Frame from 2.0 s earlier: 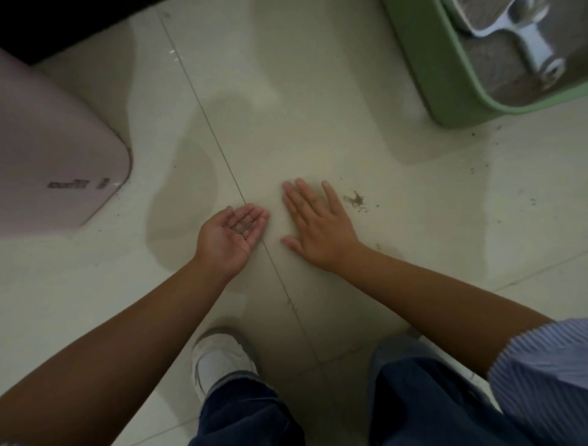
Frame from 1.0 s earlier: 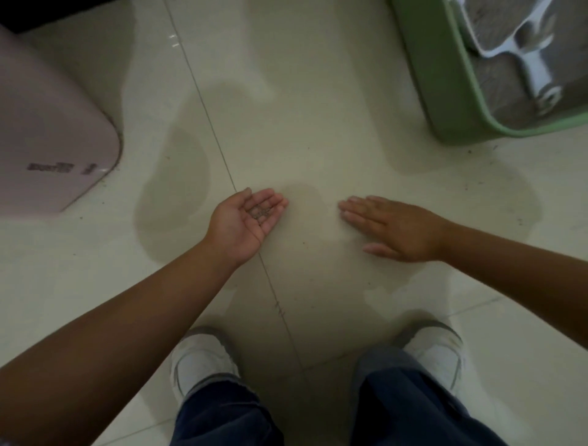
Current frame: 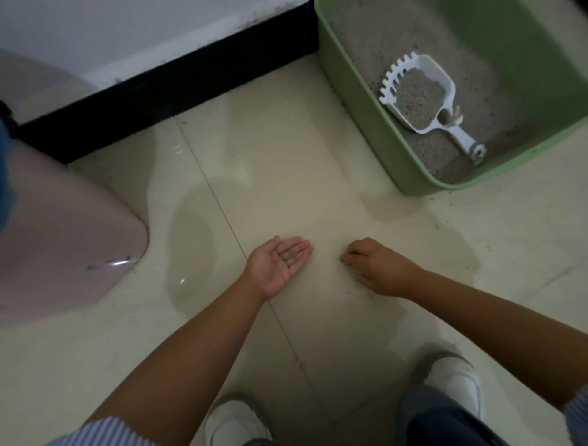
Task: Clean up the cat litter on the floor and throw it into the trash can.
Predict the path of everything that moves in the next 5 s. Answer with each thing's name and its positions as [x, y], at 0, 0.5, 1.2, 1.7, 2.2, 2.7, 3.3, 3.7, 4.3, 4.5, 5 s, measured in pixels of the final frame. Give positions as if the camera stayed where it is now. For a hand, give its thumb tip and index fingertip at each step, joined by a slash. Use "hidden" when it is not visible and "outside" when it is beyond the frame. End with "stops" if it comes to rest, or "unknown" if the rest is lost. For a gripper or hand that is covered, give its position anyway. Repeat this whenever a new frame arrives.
handful of grey cat litter: [288, 256] [279, 257] [274, 258] [283, 261] [277, 262] [278, 262] [281, 261] [287, 261] [286, 271] stops
small pile of cat litter granules: [344, 258] [345, 260] [348, 260] hidden hidden hidden hidden hidden [351, 260] [354, 260] [361, 259]
left hand: [282, 239]/[305, 245] [272, 239]/[299, 246] [263, 240]/[287, 244] [277, 245]/[295, 248] [269, 242]/[294, 250] [271, 244]/[298, 252] [272, 242]/[300, 252] [280, 243]/[306, 253] [282, 252]/[304, 260] stops
right hand: [353, 270]/[349, 265] [351, 265]/[359, 273] [364, 259]/[353, 258] [347, 268]/[344, 273] [345, 275]/[341, 269] [348, 260]/[341, 256] [364, 273]/[366, 282] [351, 238]/[344, 232] [355, 277]/[357, 268] [349, 274]/[356, 277] [376, 283]/[381, 262]

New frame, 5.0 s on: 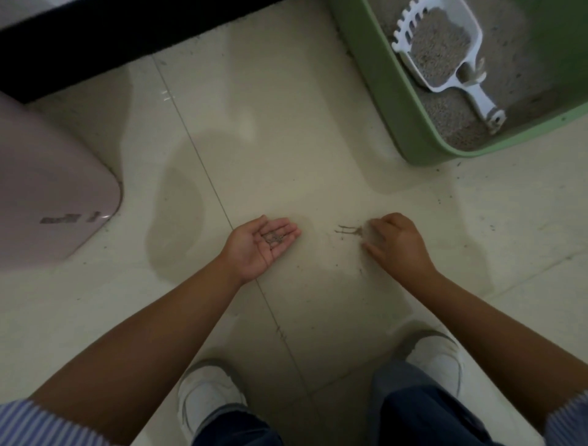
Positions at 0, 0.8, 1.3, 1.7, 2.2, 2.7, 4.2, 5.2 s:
handful of grey cat litter: [274, 238] [274, 238] [294, 241] [291, 243] stops
left hand: [270, 217]/[294, 227] [269, 220]/[294, 229] [290, 225]/[311, 233] [289, 227]/[309, 235] [289, 229]/[308, 236] [289, 229]/[309, 237] [288, 230]/[313, 240] [286, 232]/[306, 240]
right hand: [368, 256]/[376, 235] [372, 246]/[365, 249] [367, 229]/[364, 224] [353, 231]/[358, 239] [363, 230]/[365, 232] [364, 240]/[366, 235] [357, 228]/[360, 237] [377, 240]/[368, 244]

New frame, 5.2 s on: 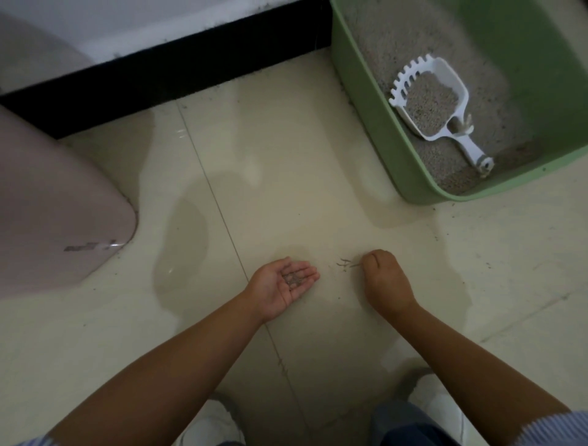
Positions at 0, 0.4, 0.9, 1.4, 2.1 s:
handful of grey cat litter: [293, 279] [295, 266] [213, 181] hidden hidden
left hand: [291, 264]/[310, 273] [291, 252]/[312, 258] [199, 164]/[223, 155] unknown
right hand: [377, 275]/[369, 278] [322, 252]/[323, 256] [256, 128]/[260, 134] outside outside

